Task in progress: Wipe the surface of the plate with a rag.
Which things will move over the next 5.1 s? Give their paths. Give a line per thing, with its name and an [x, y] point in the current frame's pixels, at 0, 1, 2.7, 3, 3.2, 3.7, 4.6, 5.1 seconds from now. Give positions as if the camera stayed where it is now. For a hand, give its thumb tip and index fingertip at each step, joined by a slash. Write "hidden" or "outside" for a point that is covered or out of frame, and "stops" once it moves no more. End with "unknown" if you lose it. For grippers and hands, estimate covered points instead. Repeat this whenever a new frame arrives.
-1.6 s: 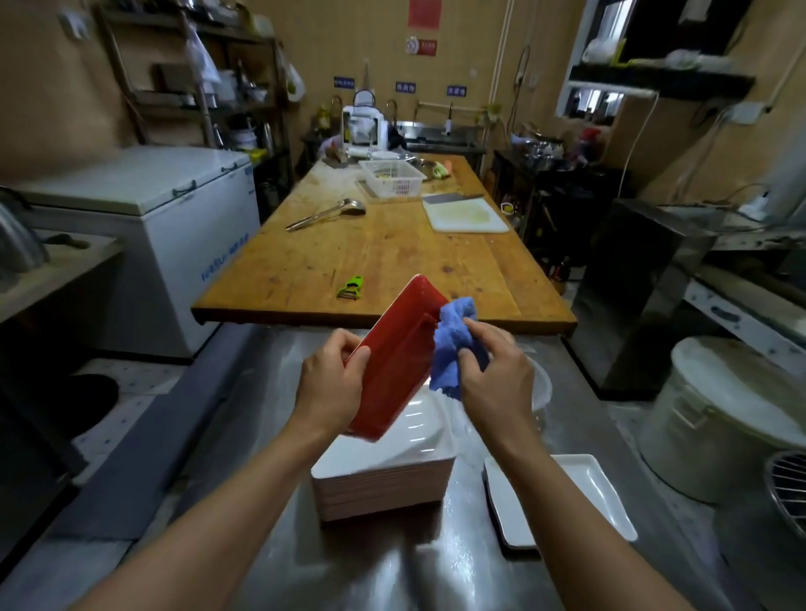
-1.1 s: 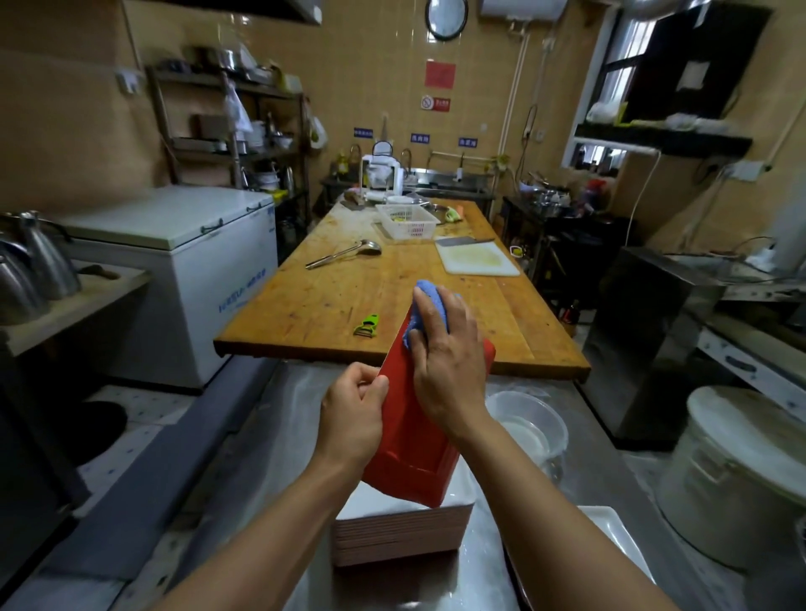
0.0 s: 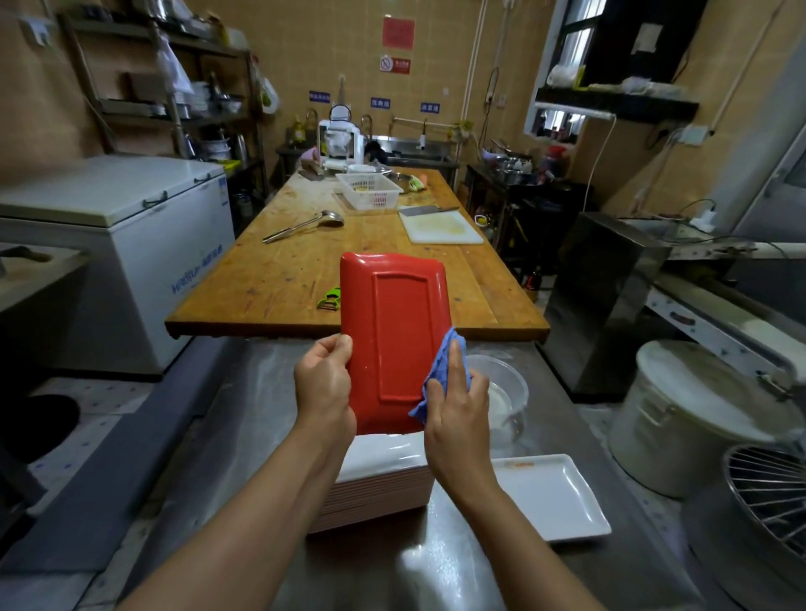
blue rag: [441, 370] [480, 342] [493, 358] [527, 417] [555, 450] [634, 528] [550, 553] [545, 550]
red and white rectangular plate: [397, 343] [410, 364] [437, 389] [455, 383] [480, 388] [549, 478] [535, 498] [535, 497]
left hand: [348, 336]/[352, 338] [353, 313]/[372, 322] [386, 354]/[402, 348] [406, 352]/[420, 349] [441, 360]/[456, 358] [563, 504]/[557, 497] [457, 474]/[468, 441] [412, 478]/[423, 445]
right hand: [427, 383]/[435, 341] [473, 350]/[466, 318] [486, 363]/[494, 340] [529, 414]/[523, 409] [561, 442]/[548, 444] [603, 471]/[600, 498] [557, 533]/[552, 540] [545, 514]/[541, 530]

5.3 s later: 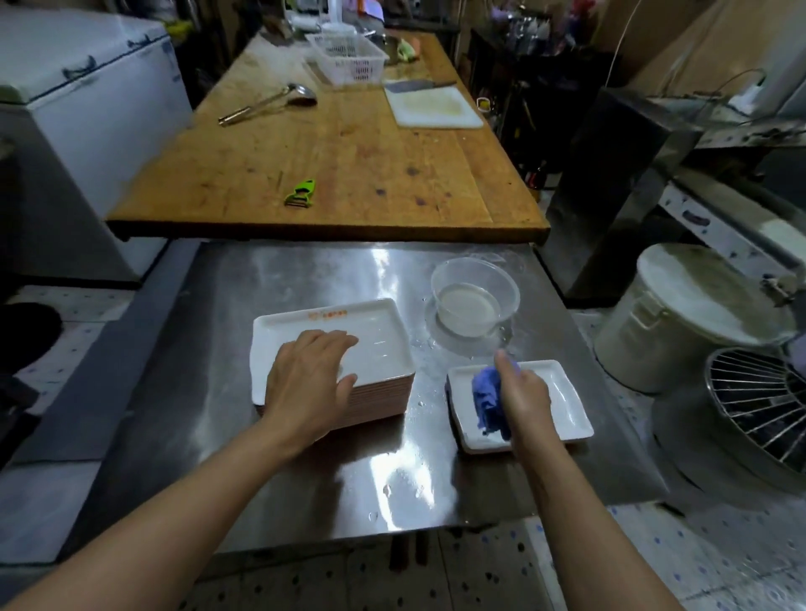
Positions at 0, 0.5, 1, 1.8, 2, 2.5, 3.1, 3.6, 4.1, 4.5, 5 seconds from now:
blue rag: [489, 399] [375, 345] [349, 316] [272, 370] [277, 381] [381, 356] [279, 337] [341, 366] [421, 339] [446, 345] [453, 291]
red and white rectangular plate: [332, 346] [332, 346] [332, 346] [332, 346] [332, 346] [332, 346] [332, 346] [332, 346] [332, 346] [331, 349] [351, 290]
left hand: [349, 377]/[350, 339] [261, 374]/[254, 340] [253, 376]/[254, 342] [251, 378]/[247, 335] [248, 377]/[245, 333] [256, 378]/[259, 335] [259, 374]/[248, 332] [250, 377]/[259, 341] [337, 374]/[332, 353] [335, 385]/[338, 389] [330, 290]/[326, 295]
right hand: [498, 354]/[488, 375] [379, 351]/[385, 331] [363, 300]/[363, 304] [290, 377]/[264, 367] [297, 386]/[264, 382] [401, 369]/[370, 357] [286, 368]/[266, 338] [367, 386]/[327, 373] [444, 357]/[420, 337] [468, 366]/[449, 363] [465, 310]/[449, 283]

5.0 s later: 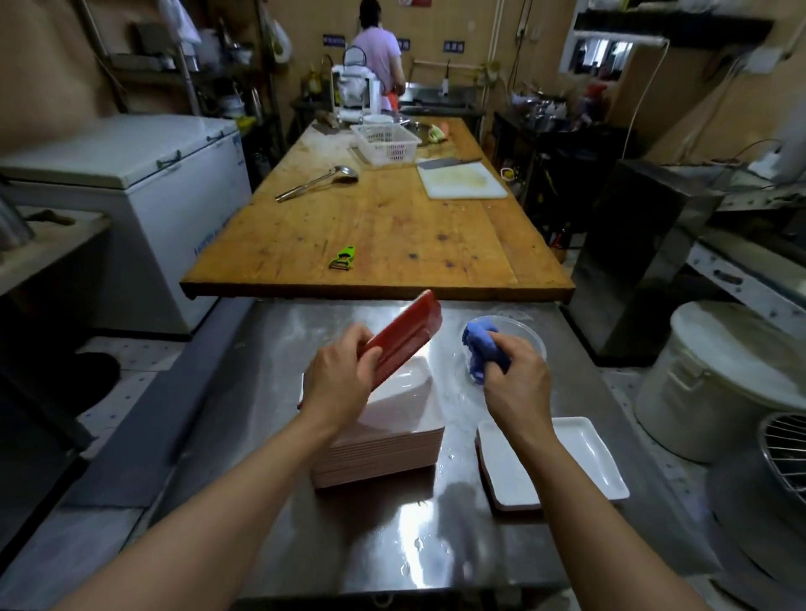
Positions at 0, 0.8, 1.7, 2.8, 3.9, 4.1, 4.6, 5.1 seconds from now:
blue rag: [482, 346] [392, 247] [447, 320] [487, 304] [412, 270] [473, 287] [510, 345] [600, 423]
red and white rectangular plate: [393, 344] [405, 365] [388, 285] [417, 300] [425, 305] [419, 312] [422, 317] [497, 353]
left hand: [375, 344]/[372, 347] [368, 309]/[382, 306] [340, 267]/[337, 267] [344, 271]/[356, 274] [360, 303]/[382, 293] [356, 312]/[375, 297] [361, 318]/[376, 311] [484, 370]/[491, 374]
right hand: [494, 364]/[478, 339] [387, 259]/[387, 234] [445, 320]/[453, 295] [488, 321]/[481, 283] [411, 275]/[412, 235] [472, 288]/[481, 258] [505, 354]/[517, 323] [611, 371]/[586, 395]

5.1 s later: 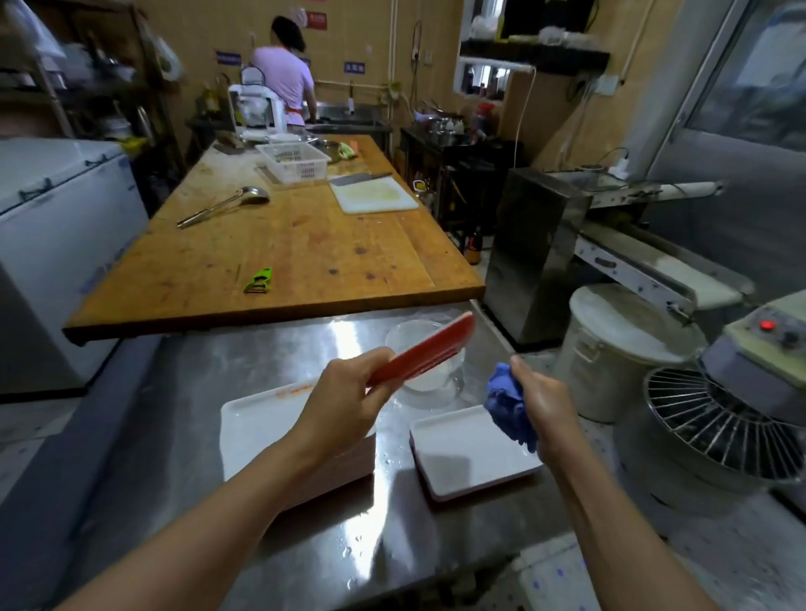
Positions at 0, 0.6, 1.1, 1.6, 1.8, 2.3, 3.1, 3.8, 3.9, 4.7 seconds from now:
blue rag: [508, 404] [536, 481] [483, 490] [473, 480] [427, 424] [338, 421] [245, 414] [251, 458] [251, 458] [319, 403]
red and white rectangular plate: [413, 357] [484, 426] [482, 441] stops
left hand: [399, 374]/[404, 377] [426, 444]/[445, 419] [342, 432]/[351, 395] [310, 448]/[313, 412] [281, 446]/[278, 407] [236, 462]/[227, 423] [238, 460]/[228, 422] [222, 476]/[231, 418] [227, 467]/[232, 418] [234, 460]/[230, 429]
right hand: [510, 357]/[494, 382] [512, 449]/[509, 451] [485, 470]/[494, 474] [474, 448]/[467, 467] [428, 401]/[425, 406] [351, 421]/[350, 413] [248, 424]/[244, 409] [270, 460]/[243, 460] [271, 461]/[239, 459] [333, 388]/[329, 377]

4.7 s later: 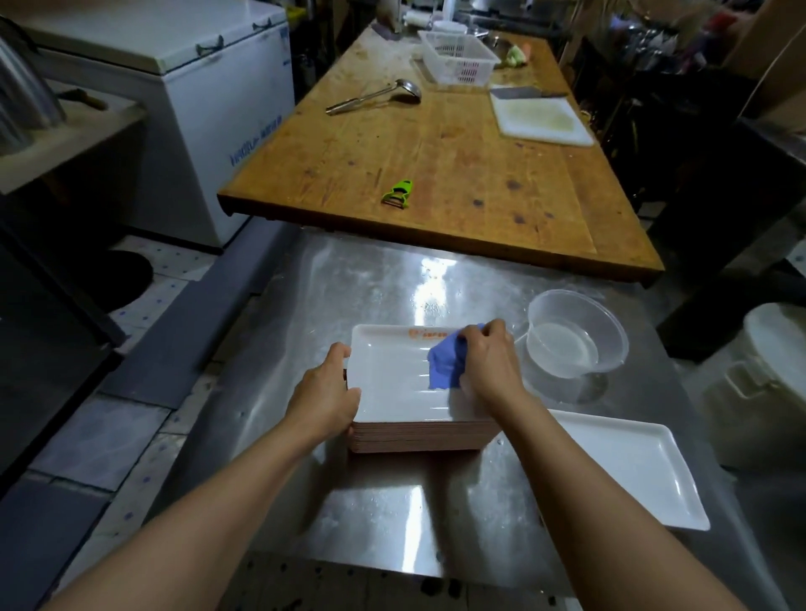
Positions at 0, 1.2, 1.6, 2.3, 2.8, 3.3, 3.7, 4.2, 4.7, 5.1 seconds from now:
blue rag: [450, 359] [378, 374] [377, 389] [507, 391] [556, 407] [584, 349] [532, 232] [493, 206] [551, 220] [536, 291]
red and white rectangular plate: [419, 373] [419, 373] [419, 373] [419, 373] [433, 379] [481, 332] [483, 339] [489, 344] [497, 301] [465, 236]
left hand: [353, 389]/[353, 353] [353, 389]/[354, 350] [347, 383]/[351, 347] [399, 389]/[394, 358] [419, 432]/[421, 434] [453, 309]/[448, 329] [445, 279]/[454, 301] [441, 268]/[456, 294] [425, 251]/[437, 270] [399, 202]/[417, 207]
right hand: [471, 348]/[466, 333] [381, 391]/[366, 362] [397, 405]/[366, 394] [537, 407]/[517, 393] [581, 434]/[556, 403] [605, 366]/[588, 328] [572, 260]/[547, 207] [500, 182]/[505, 131] [579, 196]/[598, 152] [555, 274]/[581, 219]

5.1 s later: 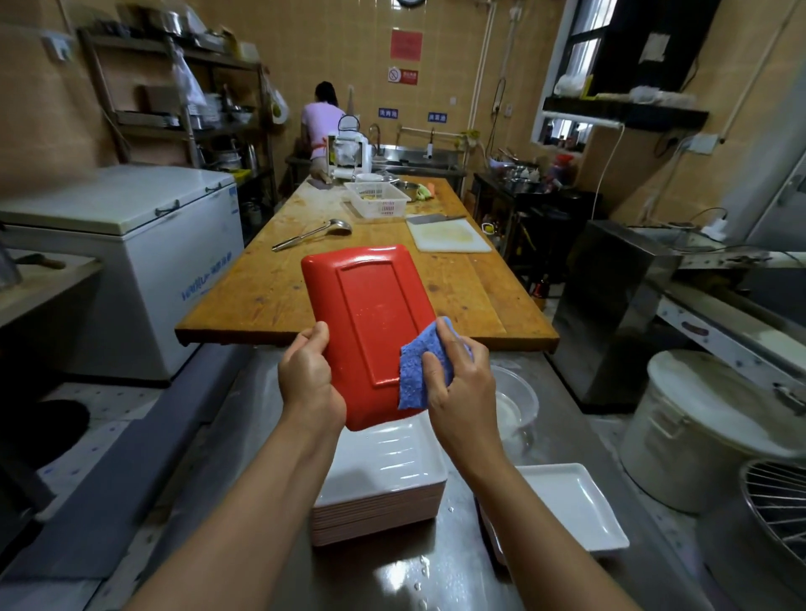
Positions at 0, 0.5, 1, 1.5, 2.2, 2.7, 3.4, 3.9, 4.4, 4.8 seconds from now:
blue rag: [423, 363] [488, 358] [470, 360] [461, 381] [388, 356] [478, 380] [582, 471] [636, 576] [589, 578] [568, 576]
red and white rectangular plate: [374, 334] [412, 352] [407, 376] [400, 364] [422, 384] [416, 390] [492, 406] [570, 494] [568, 511] [556, 507]
left hand: [326, 318]/[338, 320] [334, 307]/[372, 317] [345, 331]/[366, 340] [340, 329]/[366, 335] [367, 350]/[389, 348] [362, 361]/[379, 362] [466, 403]/[468, 390] [546, 518]/[549, 525] [460, 496]/[472, 450] [417, 493]/[423, 452]
right hand: [431, 350]/[441, 314] [471, 346]/[484, 321] [467, 348]/[463, 320] [455, 396]/[459, 355] [387, 347]/[377, 310] [480, 380]/[484, 350] [602, 444]/[591, 480] [603, 512]/[594, 526] [591, 551]/[587, 549] [570, 543]/[572, 546]

